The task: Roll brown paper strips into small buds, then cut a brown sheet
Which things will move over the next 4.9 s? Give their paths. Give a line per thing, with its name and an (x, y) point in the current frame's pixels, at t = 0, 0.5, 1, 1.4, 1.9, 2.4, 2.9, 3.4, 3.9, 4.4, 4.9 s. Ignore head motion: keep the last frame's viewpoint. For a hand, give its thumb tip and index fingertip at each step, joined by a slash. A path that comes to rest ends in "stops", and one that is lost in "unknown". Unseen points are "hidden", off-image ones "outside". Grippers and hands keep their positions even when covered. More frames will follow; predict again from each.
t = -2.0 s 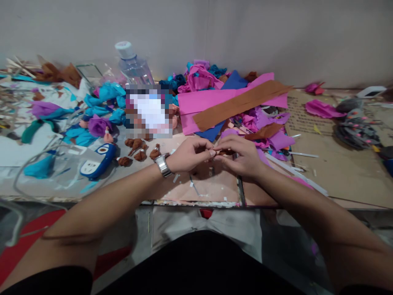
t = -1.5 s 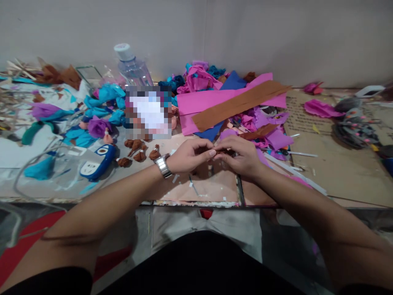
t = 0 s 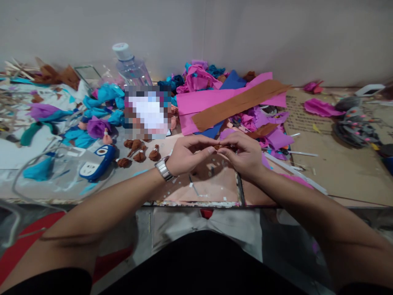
left hand: (216, 151)/(219, 143) (217, 150)/(214, 144) (218, 150)/(215, 144) (218, 149)/(214, 144) (218, 148)/(214, 144) (218, 149)/(215, 145) (217, 149)/(215, 144) (219, 150)/(216, 144) (216, 143)/(213, 137) stops

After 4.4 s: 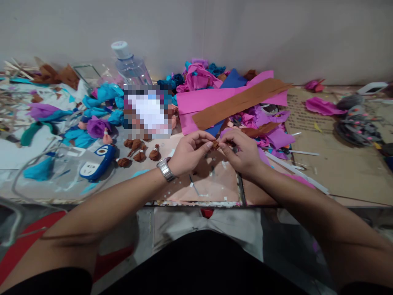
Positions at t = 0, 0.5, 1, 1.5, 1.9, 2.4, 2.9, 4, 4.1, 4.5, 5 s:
left hand: (217, 144)/(214, 140) (216, 143)/(213, 138) (218, 146)/(214, 143) (220, 149)/(216, 143) (220, 152)/(218, 146) (219, 147)/(216, 141) (218, 146)/(216, 141) (218, 151)/(218, 139) (218, 153)/(218, 141) (216, 149)/(218, 143) (219, 153)/(218, 144)

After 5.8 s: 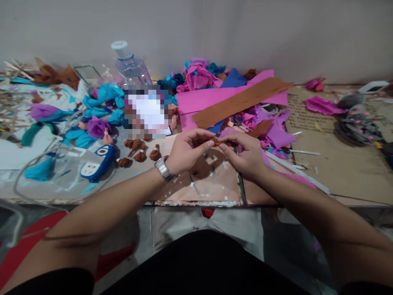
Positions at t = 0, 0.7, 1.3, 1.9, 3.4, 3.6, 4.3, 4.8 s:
left hand: (217, 144)/(215, 136) (219, 147)/(219, 139) (219, 148)/(219, 126) (219, 148)/(215, 141) (219, 151)/(219, 143) stops
right hand: (220, 146)/(219, 143) (219, 146)/(220, 147) (216, 147)/(214, 139) (215, 150)/(215, 144) (220, 148)/(219, 149) stops

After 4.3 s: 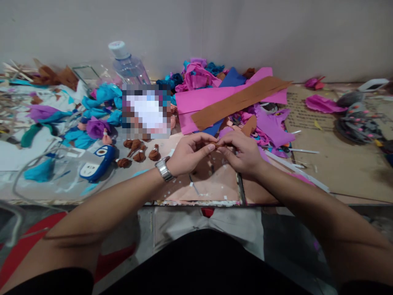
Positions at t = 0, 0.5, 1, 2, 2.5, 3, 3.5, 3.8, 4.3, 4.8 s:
brown crepe paper strip with rolled end: (216, 145) (218, 146) (216, 145) (215, 143) (214, 143) (215, 145) (219, 146) (221, 150) (222, 151) (217, 152)
left hand: (218, 147)/(218, 143) (219, 150)/(218, 144) (219, 150)/(215, 143) (217, 146)/(217, 139) (216, 147)/(219, 136) (215, 149)/(219, 131) (219, 148)/(216, 148) (218, 150)/(216, 151) (218, 150)/(215, 152) (217, 149)/(212, 154)
right hand: (219, 148)/(219, 148) (220, 151)/(218, 150) (219, 148)/(222, 149) (219, 146)/(218, 145) (217, 146)/(219, 145) (215, 150)/(210, 141) (216, 150)/(213, 143) (215, 154)/(210, 144) (212, 159)/(212, 147) (215, 156)/(217, 155)

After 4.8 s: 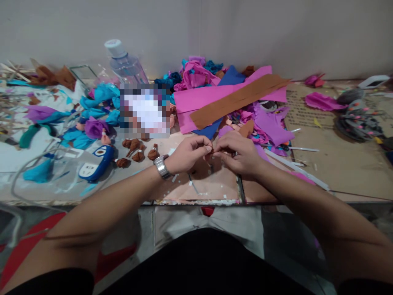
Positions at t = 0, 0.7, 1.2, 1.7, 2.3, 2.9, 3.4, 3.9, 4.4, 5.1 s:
left hand: (216, 148)/(211, 153) (221, 152)/(213, 159) (219, 148)/(212, 155) (216, 156)/(208, 160) (220, 155)/(215, 153) (215, 148)/(212, 151) (214, 156)/(209, 161) (220, 154)/(213, 159) (219, 146)/(210, 155) (217, 153)/(208, 159)
right hand: (214, 155)/(215, 154) (214, 156)/(211, 148) (213, 154)/(213, 146) (214, 156)/(212, 151) (215, 154)/(212, 146) (214, 152)/(213, 145) (214, 155)/(214, 153) (215, 154)/(209, 150) (213, 153)/(214, 145) (213, 155)/(213, 150)

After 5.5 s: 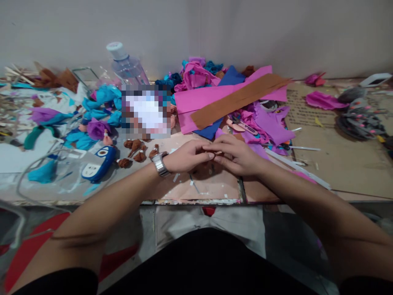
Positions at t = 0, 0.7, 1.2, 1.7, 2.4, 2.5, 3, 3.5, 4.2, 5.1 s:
left hand: (217, 156)/(213, 160) (220, 147)/(210, 158) (218, 154)/(210, 161) (220, 152)/(213, 158) (216, 159)/(208, 161) (216, 162)/(208, 163) (220, 157)/(214, 159) (217, 155)/(211, 156) (216, 158)/(211, 161) (219, 153)/(214, 157)
right hand: (215, 160)/(206, 154) (214, 156)/(212, 145) (214, 160)/(207, 150) (213, 158)/(213, 149) (214, 163)/(208, 153) (214, 164)/(207, 156) (214, 160)/(210, 151) (213, 161)/(212, 150) (213, 161)/(211, 154) (213, 161)/(213, 150)

